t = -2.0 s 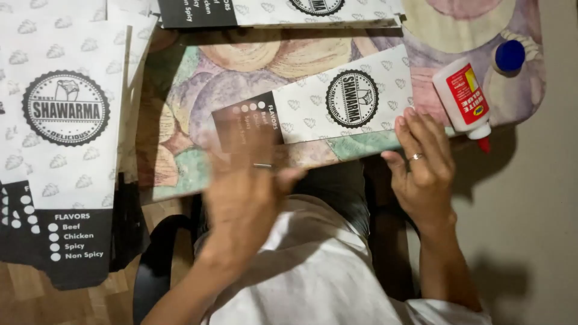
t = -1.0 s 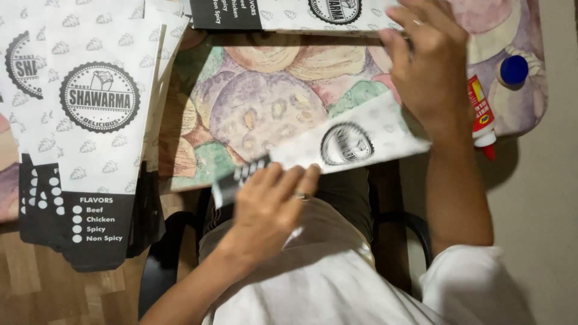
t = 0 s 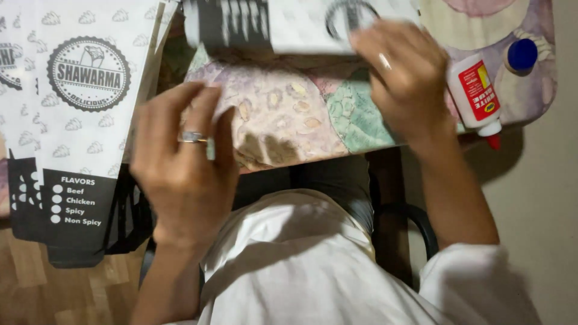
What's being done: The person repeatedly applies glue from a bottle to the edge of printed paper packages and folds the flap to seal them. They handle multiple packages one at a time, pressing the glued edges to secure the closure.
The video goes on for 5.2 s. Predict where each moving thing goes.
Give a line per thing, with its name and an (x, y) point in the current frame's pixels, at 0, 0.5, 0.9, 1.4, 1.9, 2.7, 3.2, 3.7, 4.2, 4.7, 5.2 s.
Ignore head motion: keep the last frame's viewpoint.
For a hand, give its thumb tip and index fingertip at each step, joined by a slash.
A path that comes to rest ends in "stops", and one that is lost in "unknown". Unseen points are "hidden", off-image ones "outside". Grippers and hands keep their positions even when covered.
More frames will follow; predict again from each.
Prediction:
white glue bottle with red label and nozzle: (475, 92) (475, 92) (474, 91) (550, 100) (465, 104) (377, 117) (292, 114) (478, 86) (474, 92) stops
black and white shawarma paper package: (307, 27) (322, 85) (322, 87) (320, 84) (321, 90) (325, 87) (325, 81) (321, 91) (326, 92) (322, 91) (161, 26)
left hand: (231, 100)/(218, 89) (287, 121)/(289, 107) (288, 126)/(293, 115) (282, 126)/(287, 106) (266, 92)/(265, 91) (265, 81)/(254, 96) (267, 79)/(252, 90) (295, 136)/(299, 113) (294, 175)/(281, 117) (291, 103)/(275, 72) (121, 124)/(145, 112)
right hand: (393, 42)/(355, 35) (368, 110)/(363, 102) (471, 91)/(491, 66) (530, 108)/outside (451, 111)/(507, 89) (368, 129)/(427, 94) (284, 131)/(321, 113) (492, 77)/(517, 72) (339, 168)/(349, 111) (382, 144)/(412, 94) (372, 114)/(384, 80)

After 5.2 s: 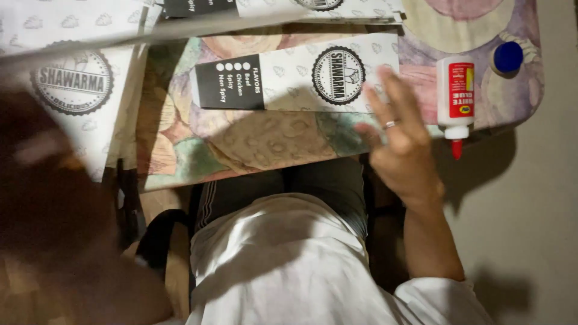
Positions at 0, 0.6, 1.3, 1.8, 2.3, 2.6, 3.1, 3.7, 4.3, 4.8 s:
white glue bottle with red label and nozzle: (457, 96) (453, 89) (500, 106) (447, 106) (432, 104) (328, 121) (284, 121) (367, 155) (452, 90) (458, 90)
black and white shawarma paper package: (144, 34) (52, 136) stops
black and white shawarma paper package: (303, 78) (303, 78) (299, 94) (302, 99) (300, 96) (300, 92) (303, 87) (293, 97) (285, 127) (72, 115)
left hand: (103, 132)/(127, 119) (178, 123)/(156, 104) (278, 128)/(270, 113) (250, 83)/(240, 93) (245, 82)/(236, 93) (248, 77)/(233, 88) (252, 82)/(238, 89) (271, 162)/(283, 124) (268, 171)/(273, 162) (18, 155)/outside
right hand: (355, 120)/(365, 86) (446, 93)/(455, 73) (497, 112)/(534, 95) (438, 110)/(497, 89) (426, 111)/(470, 89) (324, 134)/(355, 120) (296, 133)/(327, 119) (379, 152)/(365, 117) (448, 77)/(477, 56) (339, 32)/(333, 5)

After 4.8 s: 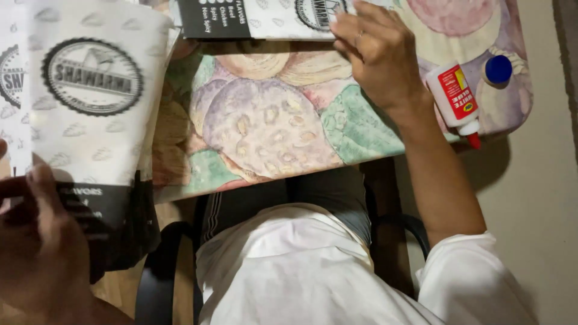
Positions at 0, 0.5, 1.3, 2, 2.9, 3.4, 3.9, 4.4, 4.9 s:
white glue bottle with red label and nozzle: (454, 97) (454, 97) (471, 124) (470, 126) (272, 148) (354, 159) (464, 109) (452, 100) (452, 100)
black and white shawarma paper package: (90, 125) (81, 134) (81, 134) (81, 134) (81, 134) (81, 134) (81, 134) (81, 134) hidden
black and white shawarma paper package: (284, 18) (306, 116) (311, 116) (312, 117) (314, 104) (304, 114) (299, 120) (140, 113) (85, 122)
black and white shawarma paper package: hidden (287, 27) (287, 27) (287, 27) (287, 27) (287, 27) (287, 27) (287, 27) (295, 113)
left hand: (40, 163)/(9, 145) (254, 157)/(269, 135) (259, 124)/(257, 127) (257, 116)/(247, 122) (250, 110)/(241, 120) (271, 171)/(276, 146) (273, 172)/(277, 157) (83, 165)/(47, 147) (192, 154)/(193, 132)
right hand: (340, 45)/(335, 21) (362, 132)/(355, 130) (460, 129)/(535, 119) (455, 132)/(529, 121) (273, 167)/(297, 137) (353, 171)/(346, 132) (455, 107)/(480, 110) (352, 39)/(352, 13) (370, 127)/(346, 116)

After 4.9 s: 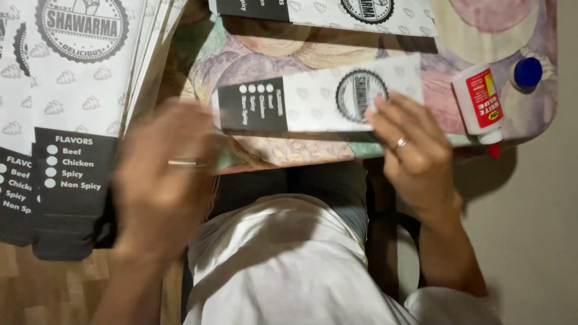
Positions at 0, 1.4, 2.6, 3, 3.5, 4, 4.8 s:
white glue bottle with red label and nozzle: (479, 102) (473, 142) (311, 127) (360, 142) (377, 162) (429, 159) (484, 92)
black and white shawarma paper package: (321, 99) (331, 102) (332, 97) (320, 99) (331, 96) (330, 100) (329, 107)
left hand: (202, 134)/(206, 110) (269, 114)/(267, 102) (261, 87)/(245, 97) (268, 111)/(258, 117) (272, 134)/(283, 128) (279, 154)/(292, 124) (305, 142)/(307, 142)
right hand: (392, 122)/(370, 108) (455, 150)/(541, 151) (299, 142)/(336, 123) (348, 156)/(360, 108) (368, 172)/(374, 132) (426, 165)/(432, 132) (390, 132)/(389, 127)

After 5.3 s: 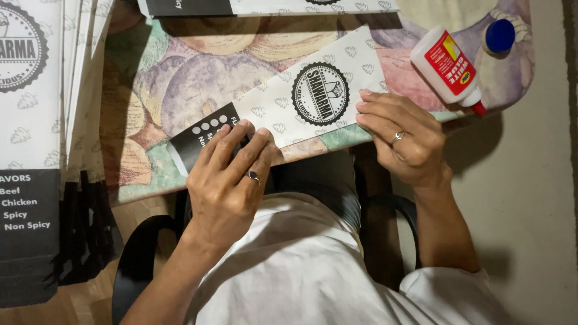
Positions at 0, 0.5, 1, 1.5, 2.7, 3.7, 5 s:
black and white shawarma paper package: (282, 108) (285, 110) (286, 110) (289, 109) (249, 128) (1, 124) (1, 124)
black and white shawarma paper package: (275, 6) (275, 6) (275, 6) (275, 6) outside (286, 96) (285, 97)
left hand: (273, 149)/(271, 149) (281, 161)/(281, 146) (225, 179)/(206, 170) (270, 126)/(253, 91) (175, 182)/(161, 170) (229, 140)/(239, 130) (250, 131)/(250, 133)
right hand: (362, 112)/(358, 116) (315, 168)/(312, 136) (373, 141)/(376, 111) (280, 129)/(260, 95) (332, 19)/outside (359, 118)/(354, 114) (315, 128)/(309, 56)

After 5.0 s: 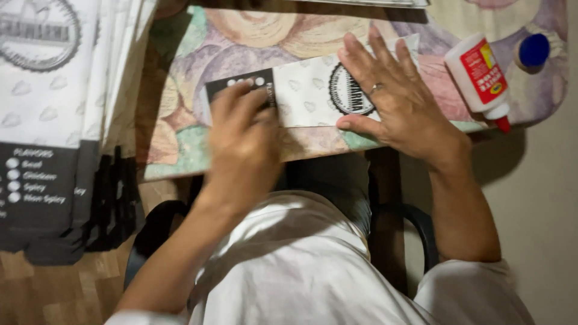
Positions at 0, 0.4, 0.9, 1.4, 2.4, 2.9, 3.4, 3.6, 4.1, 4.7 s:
white glue bottle with red label and nozzle: (479, 78) (479, 78) (479, 78) (481, 76) (517, 103) (514, 103) (383, 107) (327, 114) (379, 110) (470, 131)
black and white shawarma paper package: (314, 92) (315, 94) (320, 92) (323, 98) (328, 88) (330, 81) (325, 80) (325, 75) (307, 86) (321, 82)
left hand: (277, 123)/(277, 124) (289, 118)/(269, 74) (249, 122)/(228, 79) (269, 125)/(271, 106) (261, 93)/(254, 94) (256, 68)/(248, 78) (249, 73)/(245, 81) (253, 71)/(241, 74) (261, 106)/(267, 102) (281, 150)/(293, 113)
right hand: (339, 126)/(341, 54) (341, 123)/(358, 44) (347, 159)/(382, 73) (481, 95)/(516, 68) (497, 111)/(548, 100) (491, 106)/(542, 95) (369, 123)/(424, 101) (311, 133)/(351, 118) (381, 125)/(392, 76) (476, 135)/(472, 97)

